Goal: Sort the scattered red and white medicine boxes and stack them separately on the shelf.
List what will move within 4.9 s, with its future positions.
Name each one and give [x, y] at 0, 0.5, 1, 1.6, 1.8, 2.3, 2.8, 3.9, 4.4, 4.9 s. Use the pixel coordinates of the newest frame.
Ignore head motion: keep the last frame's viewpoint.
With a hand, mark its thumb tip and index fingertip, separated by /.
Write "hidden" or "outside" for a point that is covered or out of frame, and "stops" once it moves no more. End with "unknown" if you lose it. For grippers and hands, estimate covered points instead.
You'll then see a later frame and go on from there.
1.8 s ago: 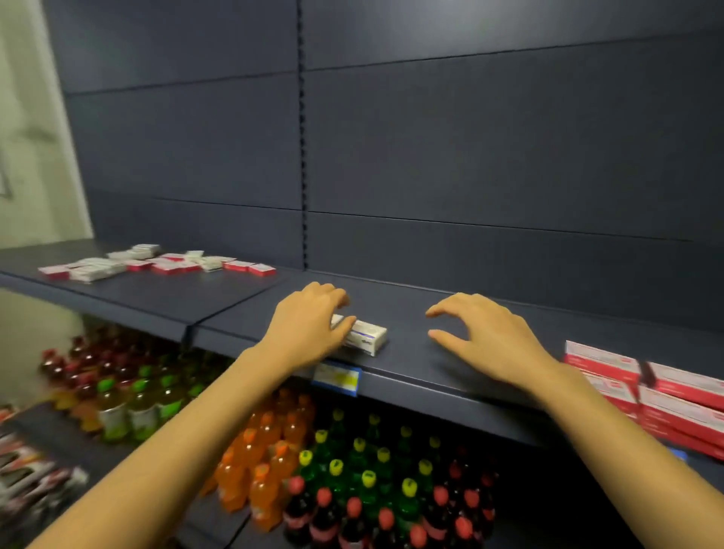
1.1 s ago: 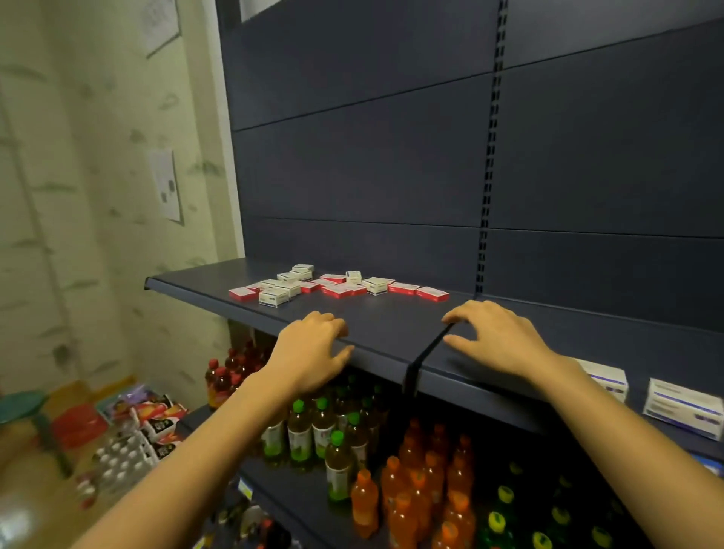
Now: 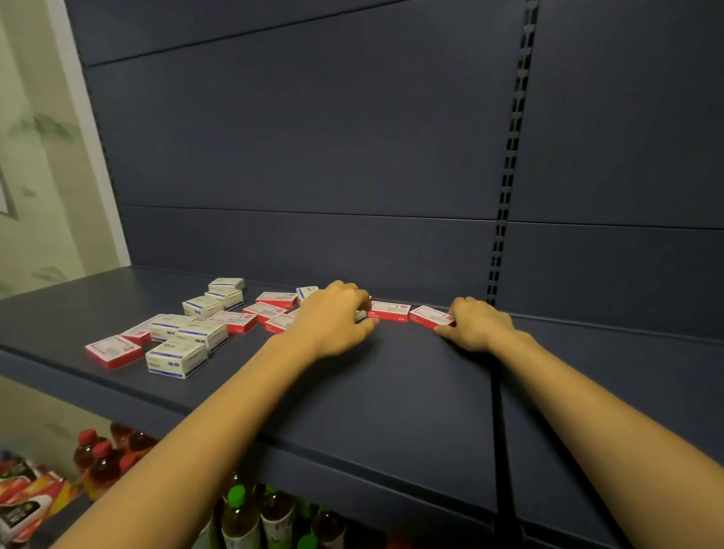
red and white medicine box: [431, 317] [453, 308] [514, 334] outside hidden hidden hidden hidden hidden hidden
red and white medicine box: [389, 310] [391, 311] [430, 301] outside outside hidden hidden hidden hidden hidden
left hand: [378, 313]/[367, 303] [379, 314]/[382, 302] [416, 306]/[428, 290] outside outside unknown
right hand: [432, 324]/[455, 310] [453, 313]/[474, 298] [516, 340]/[539, 313] outside unknown

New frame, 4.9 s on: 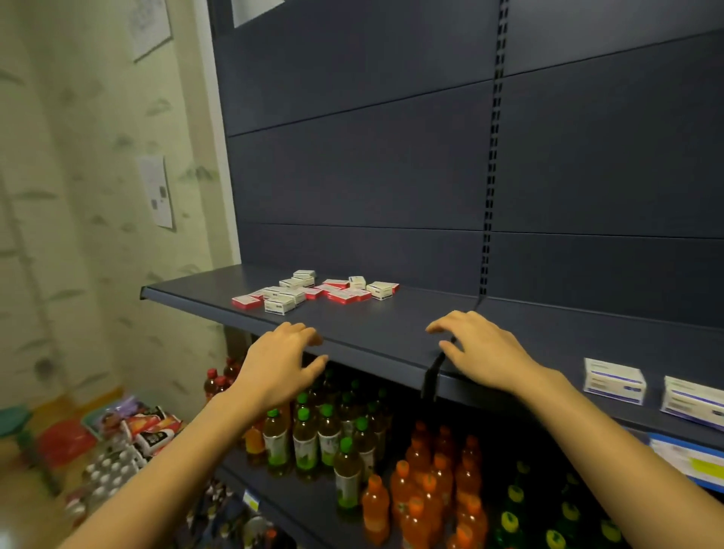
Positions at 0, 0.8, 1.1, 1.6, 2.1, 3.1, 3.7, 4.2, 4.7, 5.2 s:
red and white medicine box: [359, 294] [359, 294] [359, 294] [363, 280] [379, 284] [635, 400] outside outside outside outside
red and white medicine box: [342, 297] [342, 297] [342, 297] [342, 296] [347, 295] [545, 351] outside outside outside outside
left hand: [332, 350]/[324, 335] [314, 291]/[313, 284] [321, 282]/[320, 278] [331, 291]/[341, 282] [336, 296]/[343, 288] [523, 356]/[537, 335] outside outside outside outside
right hand: [437, 331]/[422, 318] [357, 291]/[363, 279] [353, 295]/[364, 283] [357, 276]/[373, 272] [376, 282]/[393, 279] [648, 420]/[675, 394] outside unknown

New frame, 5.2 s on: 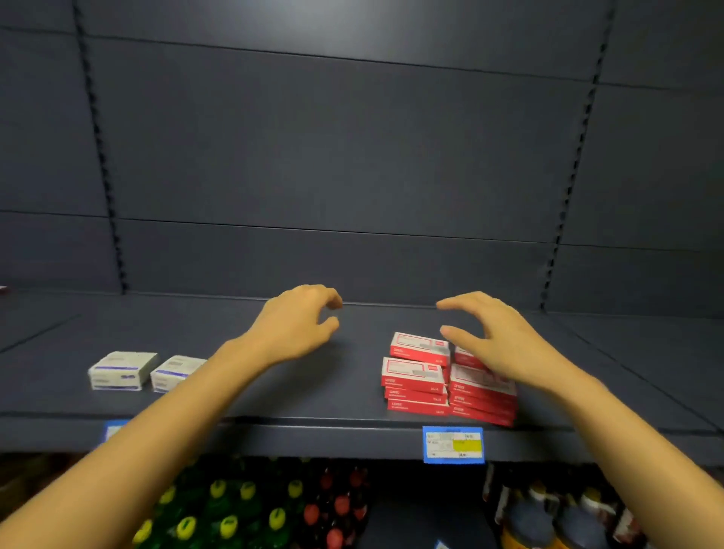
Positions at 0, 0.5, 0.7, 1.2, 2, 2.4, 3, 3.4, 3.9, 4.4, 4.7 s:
white medicine box with blue stripe: outside outside outside outside outside outside outside outside outside [45, 374] [115, 390]
white medicine box with blue stripe: outside outside outside outside outside outside outside outside outside [21, 343] [76, 345]
left hand: [336, 312]/[342, 297] [137, 328]/[133, 308] [32, 337]/[29, 318] outside outside outside outside outside outside [20, 365]/[54, 333] [81, 363]/[100, 336]
right hand: [439, 325]/[432, 299] [220, 332]/[215, 303] [132, 329]/[132, 297] outside outside outside outside outside outside [26, 393]/[69, 360] [103, 406]/[140, 369]

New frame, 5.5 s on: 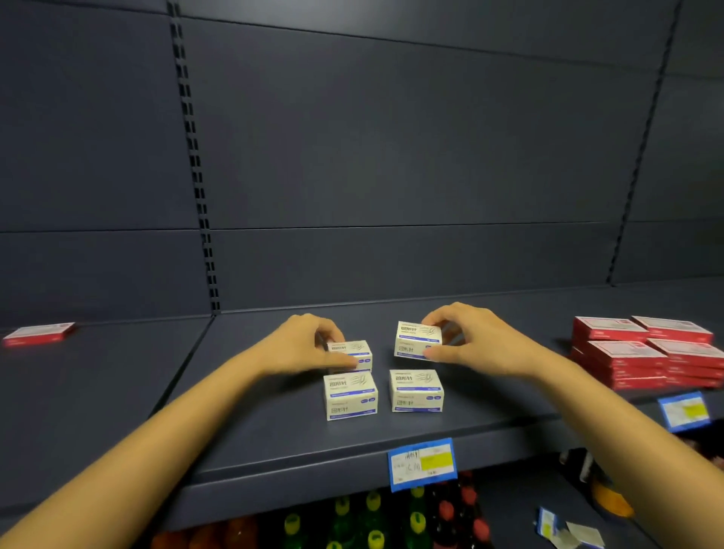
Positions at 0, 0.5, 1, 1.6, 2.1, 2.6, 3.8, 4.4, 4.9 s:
white medicine box with blue stripe: [417, 341] [399, 358] stops
white medicine box with blue stripe: outside outside outside outside outside outside outside [230, 402] [346, 340]
white medicine box with blue stripe: outside outside outside outside outside outside outside [332, 415] [428, 347]
left hand: [356, 360]/[346, 350] [280, 329]/[270, 327] [39, 412]/[21, 398] outside outside outside outside [215, 426]/[217, 381] [344, 353]/[330, 327]
right hand: [421, 351]/[417, 327] [389, 346]/[377, 322] [186, 370]/[176, 346] outside outside outside outside/[18, 399] [347, 417]/[359, 378] [438, 346]/[435, 326]

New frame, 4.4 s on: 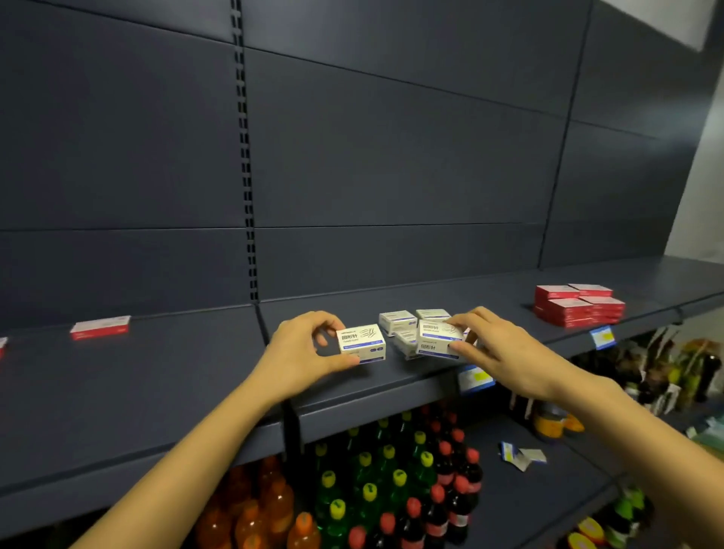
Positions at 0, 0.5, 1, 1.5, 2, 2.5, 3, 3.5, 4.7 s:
white medicine box with blue stripe: [361, 343] [406, 305] stops
white medicine box with blue stripe: [440, 338] [466, 303] [439, 306] stops
white medicine box with blue stripe: outside outside outside outside outside outside outside outside [450, 308]
white medicine box with blue stripe: outside outside outside outside outside outside outside outside [388, 322]
left hand: [359, 358]/[348, 330] [407, 314]/[392, 297] [394, 308]/[375, 290] [229, 340]/[213, 325] outside outside outside outside [397, 334]/[381, 317]
right hand: [448, 340]/[441, 320] [471, 303]/[463, 292] [440, 306]/[432, 289] [312, 315]/[296, 293] [58, 404]/[39, 374] outside outside outside [452, 322]/[449, 301]

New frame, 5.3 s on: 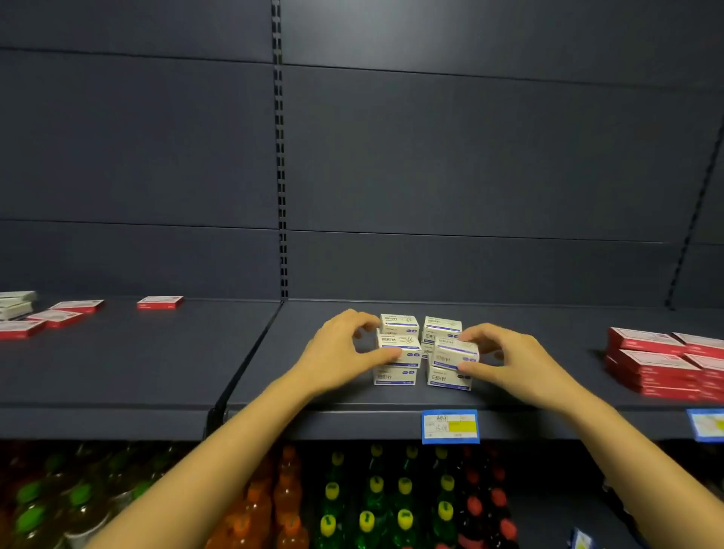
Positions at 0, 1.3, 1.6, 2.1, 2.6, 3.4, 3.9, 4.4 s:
white medicine box with blue stripe: [11, 308] [11, 308] [11, 308] [4, 293] [68, 303] [190, 327] [391, 375] [477, 339]
white medicine box with blue stripe: [17, 295] [17, 295] [17, 295] [17, 295] [15, 301] [110, 299] [275, 353] [380, 314]
left hand: [397, 349]/[383, 323] outside outside outside [4, 308]/[12, 292] [93, 316]/[106, 289] [262, 375]/[270, 337] [379, 327]/[372, 304]
right hand: [455, 368]/[457, 340] [13, 315]/[30, 302] outside/[21, 290] outside/[20, 285] [47, 308]/[77, 293] [175, 340]/[195, 316] [387, 395]/[398, 357] [480, 353]/[482, 325]

